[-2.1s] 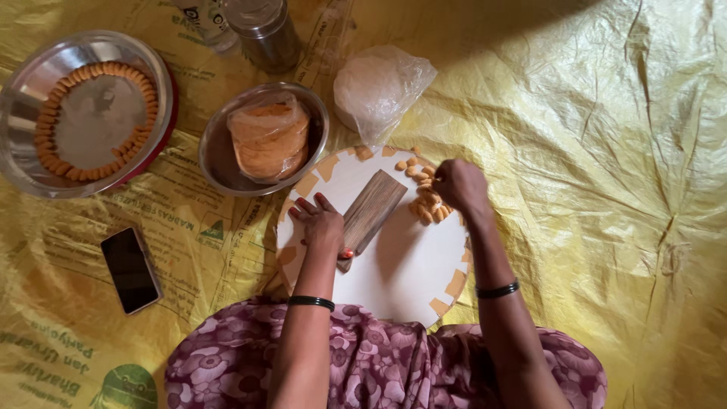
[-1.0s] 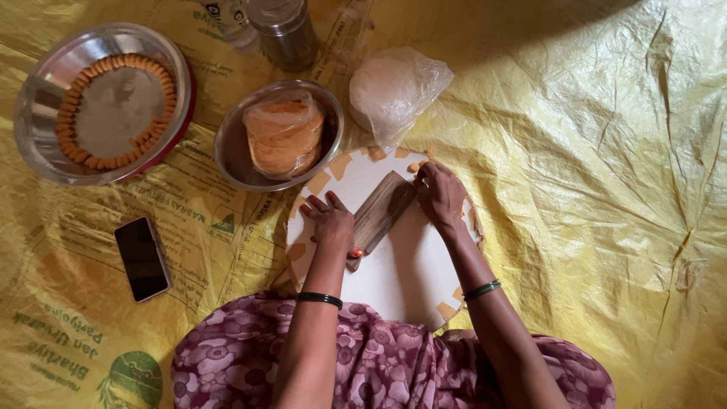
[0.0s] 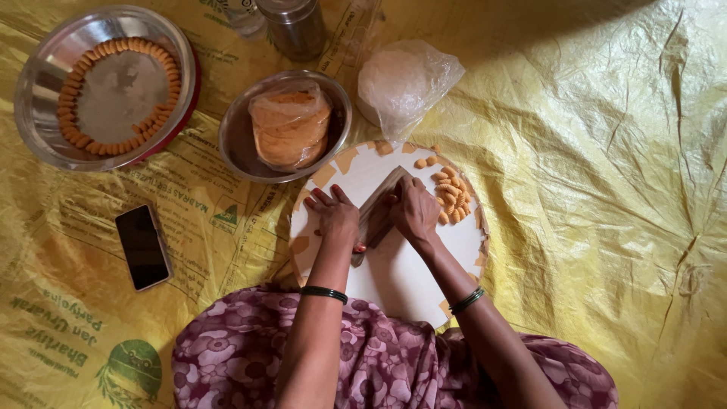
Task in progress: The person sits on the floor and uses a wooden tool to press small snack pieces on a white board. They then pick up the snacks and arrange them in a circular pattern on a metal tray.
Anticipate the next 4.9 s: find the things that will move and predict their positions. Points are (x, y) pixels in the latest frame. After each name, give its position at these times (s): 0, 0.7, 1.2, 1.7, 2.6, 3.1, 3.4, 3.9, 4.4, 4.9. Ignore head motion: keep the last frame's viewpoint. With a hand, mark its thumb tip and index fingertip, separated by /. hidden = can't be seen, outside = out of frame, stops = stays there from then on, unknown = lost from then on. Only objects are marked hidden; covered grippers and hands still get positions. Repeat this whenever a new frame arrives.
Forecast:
small orange dough piece: hidden hidden hidden (403, 187) (411, 176) (443, 181) hidden hidden hidden hidden
small orange dough piece: (420, 162) (420, 162) (420, 162) (420, 162) (420, 162) (420, 162) (419, 162) (411, 183) hidden hidden
left hand: (355, 252)/(332, 187) (351, 253)/(333, 187) (328, 242)/(333, 186) (331, 243)/(331, 188) (346, 255)/(330, 189) (335, 243)/(330, 190) (333, 241)/(330, 189) (344, 250)/(334, 193) (346, 250)/(333, 190) (355, 254)/(333, 191)
right hand: (393, 194)/(402, 189) (389, 189)/(408, 189) (401, 183)/(414, 183) (408, 177)/(416, 179) (414, 184)/(413, 174) (442, 178)/(440, 175) (432, 174)/(420, 159) (410, 182)/(404, 176) (390, 204)/(390, 197) (388, 205)/(387, 202)

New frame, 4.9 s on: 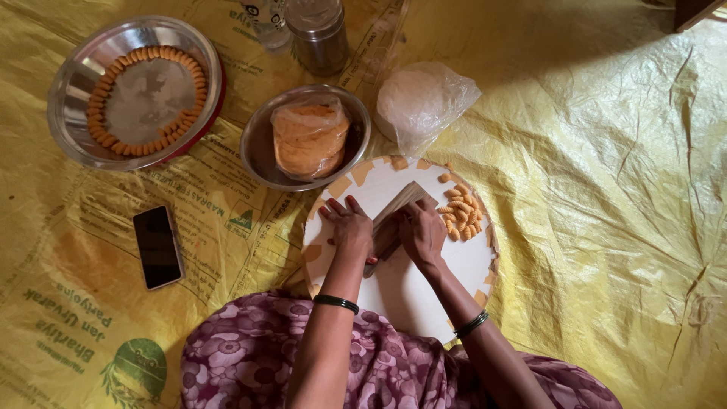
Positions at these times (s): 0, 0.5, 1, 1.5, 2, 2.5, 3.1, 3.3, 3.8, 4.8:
small orange dough piece: hidden hidden hidden (413, 203) (416, 200) (424, 196) (445, 192) hidden hidden hidden
small orange dough piece: (444, 177) (444, 177) (444, 177) (444, 177) (444, 177) (444, 177) (444, 177) (449, 181) (430, 189) hidden
left hand: (366, 263)/(347, 199) (362, 260)/(346, 196) (360, 262)/(346, 197) (355, 259)/(345, 196) (358, 263)/(345, 199) (366, 267)/(345, 200) (361, 265)/(345, 202) (348, 258)/(346, 197) (359, 261)/(347, 201) (355, 258)/(347, 196)
right hand: (400, 216)/(400, 213) (405, 207)/(411, 204) (408, 200)/(418, 201) (419, 198)/(424, 196) (420, 193)/(429, 195) (419, 196)/(427, 193) (445, 191)/(445, 185) (449, 185)/(450, 175) (427, 194)/(429, 186) (400, 214)/(397, 211)

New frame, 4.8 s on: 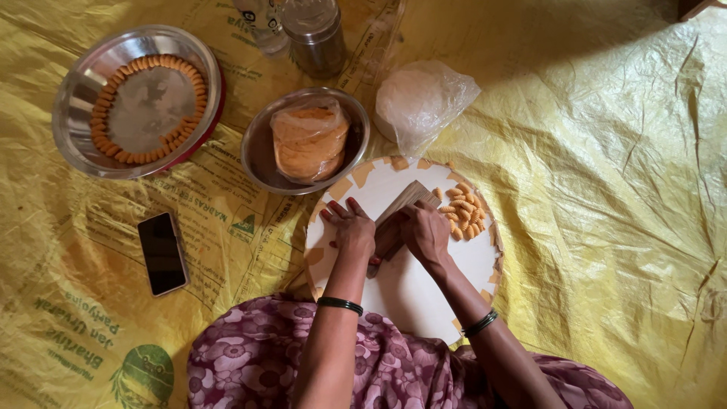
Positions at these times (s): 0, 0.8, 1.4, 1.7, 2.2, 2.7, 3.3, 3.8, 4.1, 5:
left hand: (359, 262)/(349, 200) (367, 265)/(349, 204) (365, 268)/(349, 205) (360, 264)/(346, 202) (358, 266)/(345, 204) (365, 267)/(346, 205) (345, 253)/(349, 203) (362, 242)/(356, 198) (384, 222)/(362, 194) (200, 145)/(208, 150)
right hand: (402, 217)/(399, 215) (406, 209)/(415, 206) (410, 205)/(421, 202) (419, 201)/(425, 200) (432, 191)/(434, 195) (419, 198)/(423, 200) (476, 172)/(478, 160) (396, 223)/(399, 208) (386, 220)/(398, 209) (337, 238)/(339, 215)

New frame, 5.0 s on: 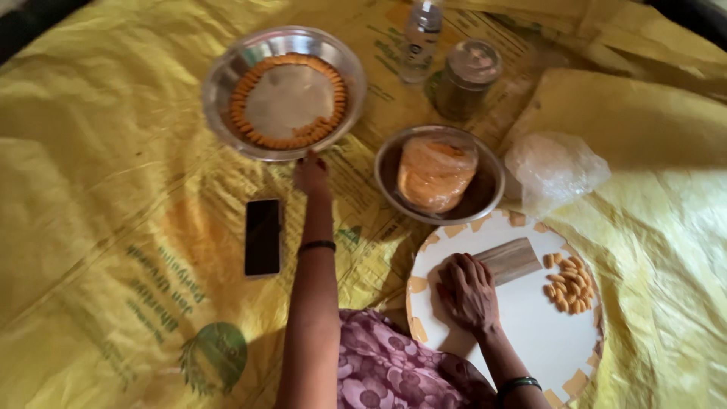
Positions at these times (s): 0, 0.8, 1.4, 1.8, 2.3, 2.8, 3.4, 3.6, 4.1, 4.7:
round steel tray with ring of snacks: (284, 93) (373, 112) (464, 186) (440, 170) (427, 162) (436, 165) (440, 168) (443, 165) (437, 166) (432, 165)
grooved wooden shaping tool: (492, 268) (492, 268) (492, 268) (492, 268) (492, 268) (492, 268) (493, 279) (485, 281) (467, 299) (467, 299)
left hand: (306, 147)/(309, 152) (349, 195)/(349, 197) (410, 251)/(401, 236) (401, 239)/(391, 223) (397, 231)/(389, 221) (402, 236)/(392, 224) (404, 236)/(397, 225) (405, 232)/(404, 229) (410, 231)/(408, 227) (405, 230)/(396, 226)
right hand: (441, 284)/(449, 262) (442, 290)/(451, 270) (444, 286)/(457, 262) (450, 275)/(475, 252) (443, 257)/(463, 236) (452, 254)/(466, 234) (459, 264)/(468, 242) (449, 273)/(461, 249) (540, 265)/(541, 267) (545, 260)/(551, 256)

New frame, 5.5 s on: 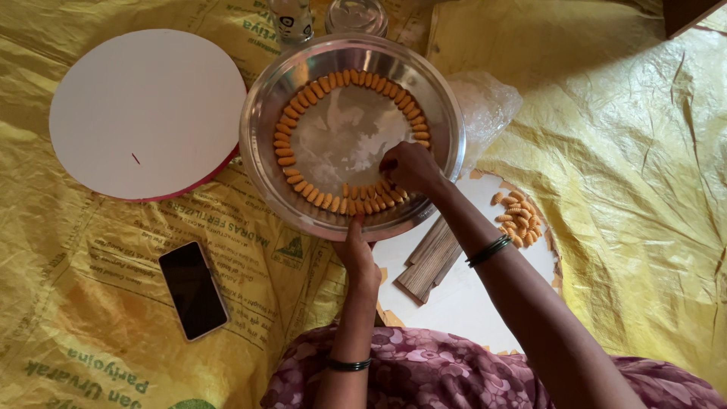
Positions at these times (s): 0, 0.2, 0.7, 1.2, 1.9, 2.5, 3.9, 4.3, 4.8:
round steel tray with ring of snacks: (352, 139) (352, 139) (352, 140) (354, 143) (541, 168) (607, 157) (603, 162) stops
ridged orange snack piece: (386, 173) (387, 171) (388, 173) (424, 151) hidden hidden hidden hidden hidden
ridged orange snack piece: hidden hidden hidden hidden hidden hidden hidden (539, 189) (571, 188)
left hand: (358, 216)/(336, 212) (360, 217)/(337, 212) (359, 217)/(338, 212) (359, 224)/(330, 216) (468, 234)/(458, 223) (506, 253)/(495, 229) (505, 245)/(491, 227) stops
right hand: (389, 173)/(382, 168) (390, 171)/(385, 167) (396, 178)/(389, 175) (425, 160)/(427, 148) (589, 219)/(588, 226) (598, 217)/(595, 219) (529, 200)/(513, 190) (521, 200)/(514, 192) (551, 187)/(551, 182)

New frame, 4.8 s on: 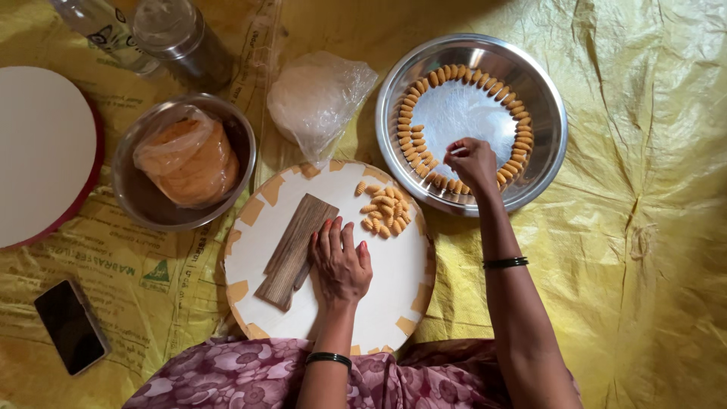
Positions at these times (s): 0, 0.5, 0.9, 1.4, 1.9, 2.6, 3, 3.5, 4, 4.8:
ridged orange snack piece: (361, 187) (361, 187) (361, 187) (361, 187) (358, 188) (353, 189) (375, 170) (364, 179) (451, 172) (451, 173)
right hand: (446, 157)/(449, 151) (444, 165)/(447, 161) (445, 165)/(448, 162) (451, 152)/(449, 152) (355, 192)/(372, 192) (355, 194)/(352, 190) (379, 174)/(373, 168) (367, 188)/(359, 176) (453, 171)/(459, 166) (456, 170)/(459, 168)

